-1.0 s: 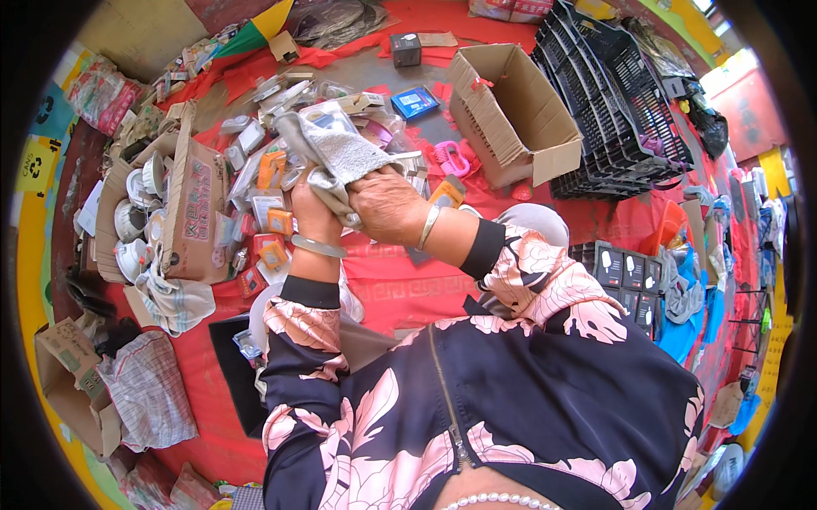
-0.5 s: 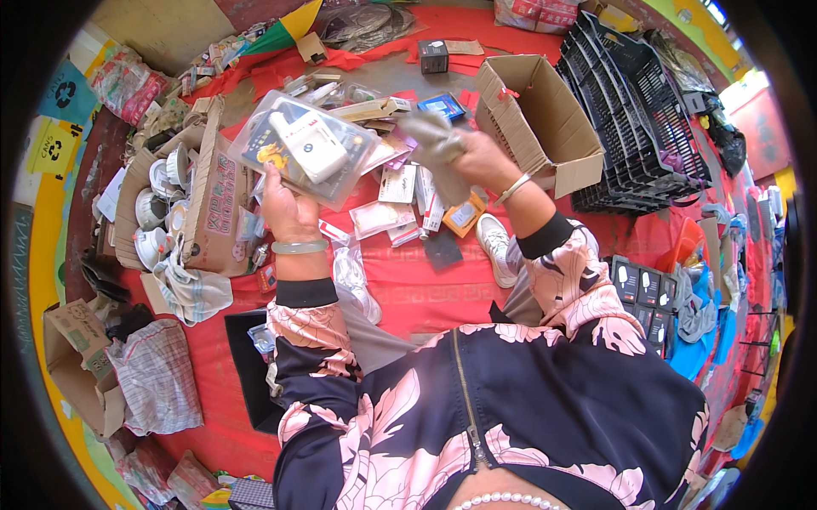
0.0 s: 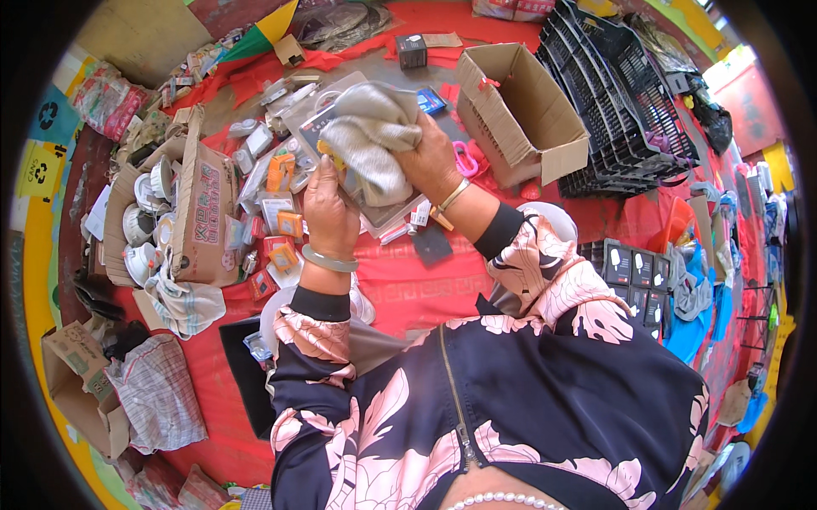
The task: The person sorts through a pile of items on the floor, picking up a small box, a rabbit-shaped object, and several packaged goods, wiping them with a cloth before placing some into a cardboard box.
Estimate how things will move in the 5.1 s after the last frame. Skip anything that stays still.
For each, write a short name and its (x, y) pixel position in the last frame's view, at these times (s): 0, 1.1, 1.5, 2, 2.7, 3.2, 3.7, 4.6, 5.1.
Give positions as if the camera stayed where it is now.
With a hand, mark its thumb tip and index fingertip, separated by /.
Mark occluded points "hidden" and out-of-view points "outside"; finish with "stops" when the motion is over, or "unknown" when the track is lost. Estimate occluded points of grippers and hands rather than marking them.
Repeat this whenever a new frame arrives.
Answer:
grey wiping cloth: (373, 138) (378, 154) (404, 159) (351, 156) (386, 157) (384, 163) (334, 175) (461, 151) (464, 141)
clear blister pack with white device: (325, 127) (330, 130) (304, 150) (387, 130) (298, 154) (361, 137) (272, 152) (285, 391) hidden
left hand: (322, 161)/(338, 150) (325, 151)/(349, 141) (243, 168)/(284, 126) (332, 169)/(369, 147) (254, 160)/(294, 119) (341, 155)/(372, 134) (228, 163)/(259, 124) (221, 387)/(231, 383) (312, 206)/(302, 195)
right hand: (381, 142)/(399, 100) (388, 160)/(395, 146) (415, 163)/(404, 150) (364, 199)/(347, 150) (388, 170)/(389, 141) (389, 149)/(378, 116) (378, 223)/(339, 210) (470, 137)/(463, 115) (487, 129)/(480, 109)

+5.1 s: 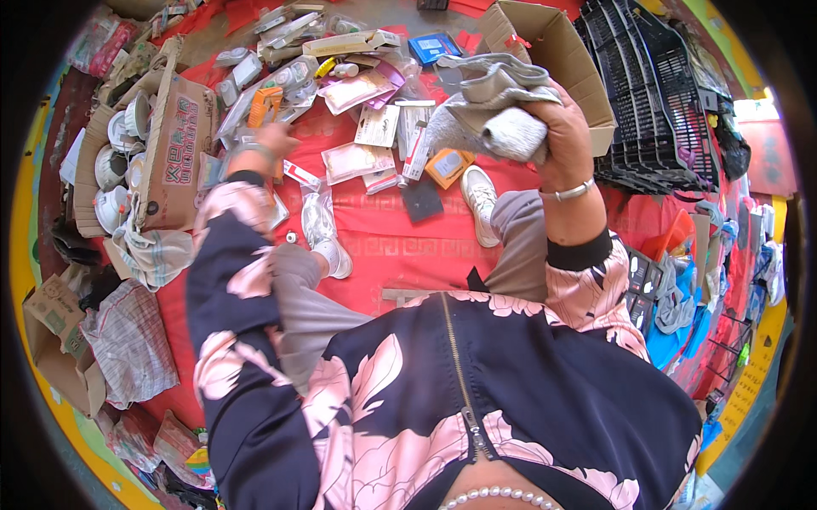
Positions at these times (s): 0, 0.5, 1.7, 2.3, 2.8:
grey wiping cloth: (492, 105) (502, 112) (422, 192) (428, 170) (420, 164)
pink packet with yellow bow: (356, 161) (363, 150) (325, 51) (440, 95) (351, 45)
left hand: (297, 146)/(288, 132) (356, 171)/(355, 152) (322, 106)/(318, 89) (333, 96)/(347, 89) (301, 86)/(320, 87)
right hand: (523, 98)/(519, 72) (543, 104)/(531, 79) (407, 142)/(391, 116) (427, 110)/(406, 89) (413, 110)/(405, 116)

